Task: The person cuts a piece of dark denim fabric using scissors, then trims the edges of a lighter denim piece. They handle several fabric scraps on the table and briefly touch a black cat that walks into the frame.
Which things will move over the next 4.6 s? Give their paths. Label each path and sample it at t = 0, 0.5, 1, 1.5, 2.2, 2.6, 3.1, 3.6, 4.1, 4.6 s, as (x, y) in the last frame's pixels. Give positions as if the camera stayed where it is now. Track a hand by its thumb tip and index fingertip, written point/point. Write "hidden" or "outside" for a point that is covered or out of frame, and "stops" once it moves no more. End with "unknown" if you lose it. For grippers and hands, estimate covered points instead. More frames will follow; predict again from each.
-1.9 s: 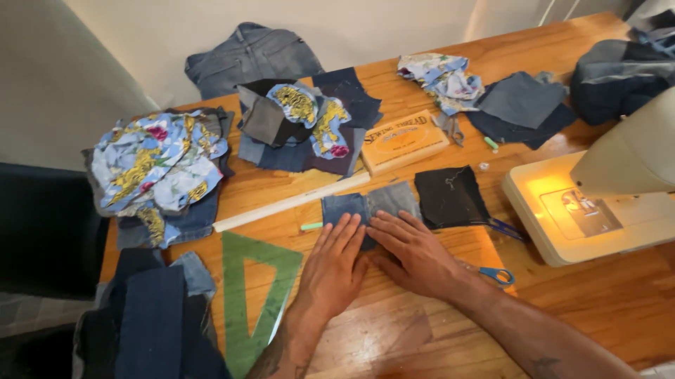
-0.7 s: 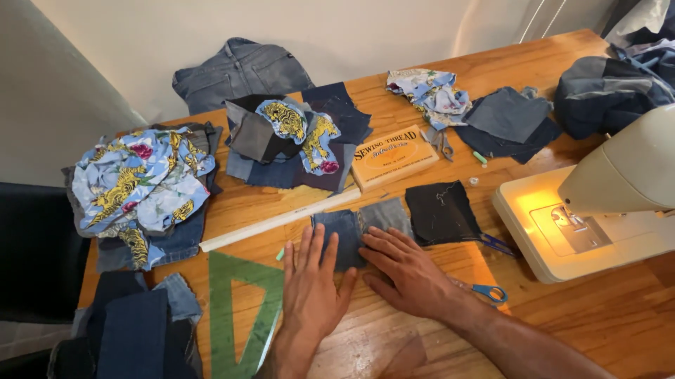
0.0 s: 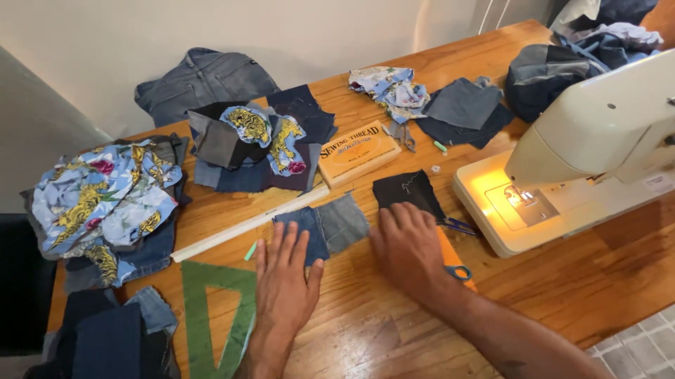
blue denim square: (302, 234) (286, 234) stops
black denim square: (408, 196) (390, 196) (394, 196) (393, 198) stops
frayed grey-blue denim scrap: (463, 103) (463, 103) (463, 103) (463, 103) (476, 101) (483, 103) (441, 73) (425, 44) (407, 10) (383, 88)
small light blue printed fabric scrap: (403, 97) (403, 97) (403, 97) (403, 97) (405, 99) (419, 97) (416, 97) (417, 101) stops
left hand: (321, 260)/(304, 230) (325, 265)/(311, 239) (325, 266)/(313, 241) (327, 268)/(306, 238) (332, 272)/(305, 238) (331, 270)/(304, 237) (333, 269)/(306, 235) stops
right hand: (371, 231)/(380, 224) (368, 236)/(372, 215) (368, 233)/(371, 221) (367, 231)/(371, 222) (432, 116)/(436, 114) (456, 90)/(456, 95) (448, 47)/(452, 51) unknown

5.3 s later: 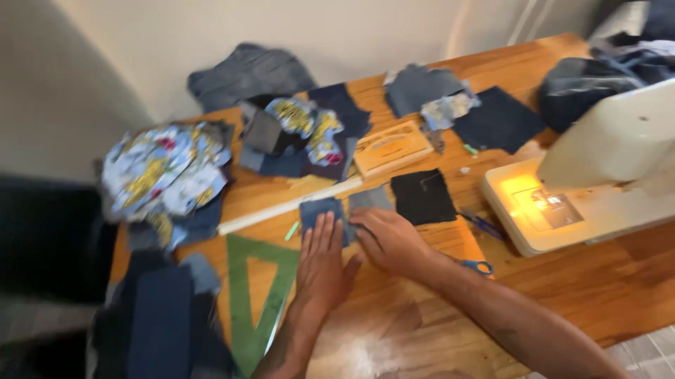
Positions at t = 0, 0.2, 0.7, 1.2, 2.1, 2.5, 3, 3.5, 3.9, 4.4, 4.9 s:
long denim strip with dark folded edges: (161, 321) (161, 321) (161, 321) (162, 327) (338, 322) (389, 302) (379, 312) (374, 300) (359, 302) (352, 310) (348, 319)
dark blue thread snips: (481, 223) (481, 223) (481, 223) (481, 223) (481, 223) (481, 223) (464, 222) (433, 234) (403, 227) (391, 249) (389, 260)
left hand: (364, 258)/(339, 223) (364, 255)/(339, 222) (358, 260)/(334, 224) (168, 339)/(128, 345) (348, 350)/(362, 329) (364, 319)/(355, 297) (378, 296)/(363, 274) (375, 252)/(379, 231) (374, 246)/(370, 236) (365, 249)/(372, 247) (366, 257)/(371, 259)
right hand: (356, 230)/(346, 221) (359, 240)/(359, 220) (364, 250)/(364, 221) (356, 258)/(353, 238) (370, 288)/(362, 257) (487, 263)/(482, 243) (477, 241)/(479, 227) (429, 249)/(424, 221) (396, 241)/(393, 222) (403, 251)/(389, 232) (401, 262)/(389, 250)

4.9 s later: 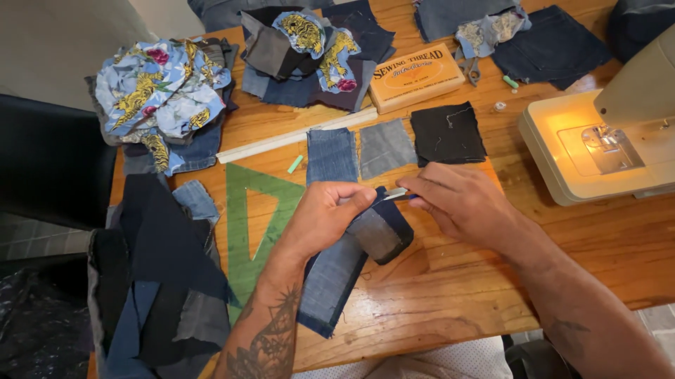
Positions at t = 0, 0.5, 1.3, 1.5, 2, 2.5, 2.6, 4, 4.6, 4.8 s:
long denim strip with dark folded edges: (348, 254) (343, 255) (345, 257) (343, 255) (328, 209) (325, 198) (325, 198) (350, 169) (371, 168) (371, 170)
dark blue thread snips: (399, 195) (396, 201) (394, 204) (392, 200) (373, 148) (368, 142) (368, 141) (388, 123) (414, 123) (418, 118)
left hand: (373, 192)/(380, 194) (373, 198)/(379, 200) (375, 203)/(380, 210) (373, 199)/(381, 206) (351, 155)/(360, 161) (353, 150)/(361, 158) (352, 150)/(361, 158) (325, 113)/(335, 117) (373, 118)/(364, 121) (359, 114)/(358, 125)
right hand: (413, 196)/(400, 183) (408, 203)/(397, 191) (408, 206)/(396, 198) (407, 201)/(397, 197) (383, 148)/(371, 141) (373, 141)/(364, 136) (377, 141)/(366, 133) (388, 124)/(381, 113) (385, 130)/(384, 136) (386, 128)/(386, 137)

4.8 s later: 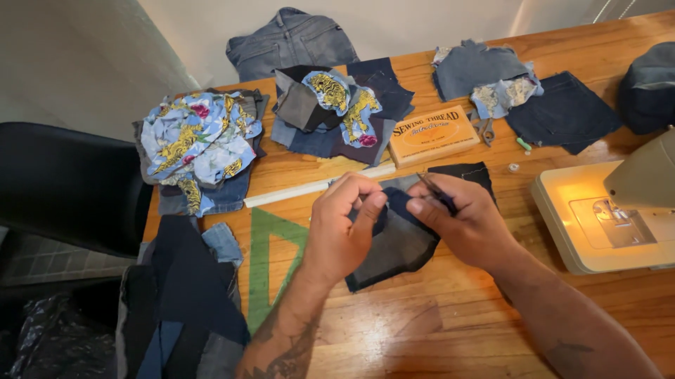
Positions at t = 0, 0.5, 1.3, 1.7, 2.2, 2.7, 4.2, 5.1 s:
long denim strip with dark folded edges: (392, 240) (387, 242) (379, 241) (378, 240) (375, 240) (377, 242) (379, 242) (383, 243)
dark blue thread snips: (437, 193) (433, 194) (404, 203) (402, 203) (401, 204) (401, 206) (405, 214) (413, 216)
left hand: (384, 192)/(382, 199) (381, 198)/(383, 209) (378, 196)/(379, 201) (377, 196)/(379, 198) (375, 194)/(376, 199) (379, 196)/(379, 200) (389, 204)/(391, 209) (387, 207)/(387, 215)
right hand: (407, 201)/(407, 209) (407, 195)/(408, 203) (415, 216)/(415, 199) (413, 213)/(414, 201) (413, 217)/(414, 200) (412, 215)/(414, 204) (416, 218)/(416, 213) (422, 223)/(422, 213)

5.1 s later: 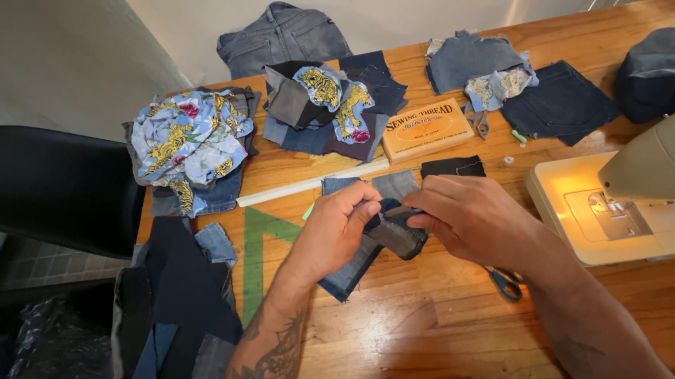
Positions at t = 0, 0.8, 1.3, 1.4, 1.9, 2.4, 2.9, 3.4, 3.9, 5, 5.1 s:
dark blue thread snips: (402, 213) (400, 219) (402, 219) (402, 219) (403, 219) (402, 217) (418, 182) (408, 191) (413, 186) (398, 213) (398, 213)
left hand: (376, 203)/(377, 212) (381, 208)/(378, 219) (381, 209)/(376, 220) (382, 210)/(377, 221) (380, 211)/(377, 222) (379, 208)/(374, 219) (367, 189)/(367, 198) (362, 189)/(360, 197) (386, 201)/(374, 198) (365, 193)/(365, 187) (367, 194)/(366, 187)
right hand: (411, 220)/(411, 209) (408, 224)/(409, 218) (409, 225)/(409, 222) (409, 225)/(409, 223) (411, 225)/(411, 223) (412, 225)/(411, 220) (386, 221)/(392, 182) (381, 206)/(389, 210) (387, 198)/(400, 211) (407, 230)/(410, 203) (405, 229)/(409, 204)

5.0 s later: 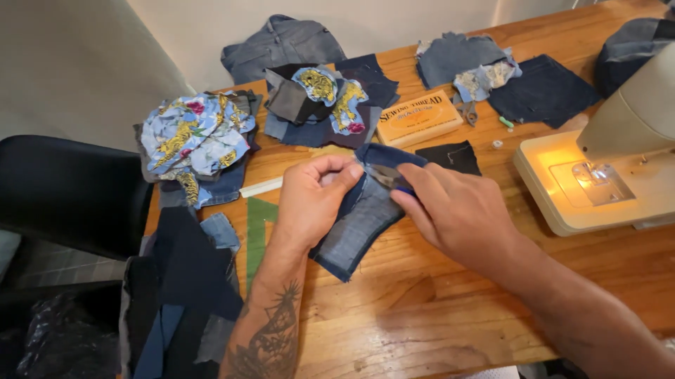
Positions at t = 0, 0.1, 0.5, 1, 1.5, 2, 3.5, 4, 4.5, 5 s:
long denim strip with dark folded edges: (364, 213) (365, 213) (362, 214) (362, 215) (360, 217) (355, 224) (351, 231) stops
dark blue thread snips: (389, 177) (389, 177) (386, 179) (385, 177) (388, 177) (387, 185) (394, 191) stops
left hand: (359, 168)/(360, 164) (361, 169)/(361, 164) (358, 168)/(359, 164) (357, 165)/(359, 162) (353, 168)/(353, 161) (361, 173)/(355, 161) (366, 184)/(363, 173) stops
right hand: (397, 192)/(400, 168) (396, 190)/(398, 169) (392, 191)/(394, 171) (395, 191)/(394, 169) (391, 189)/(390, 169) (395, 193)/(386, 174) (403, 197)/(390, 186) (399, 199)/(389, 187) stops

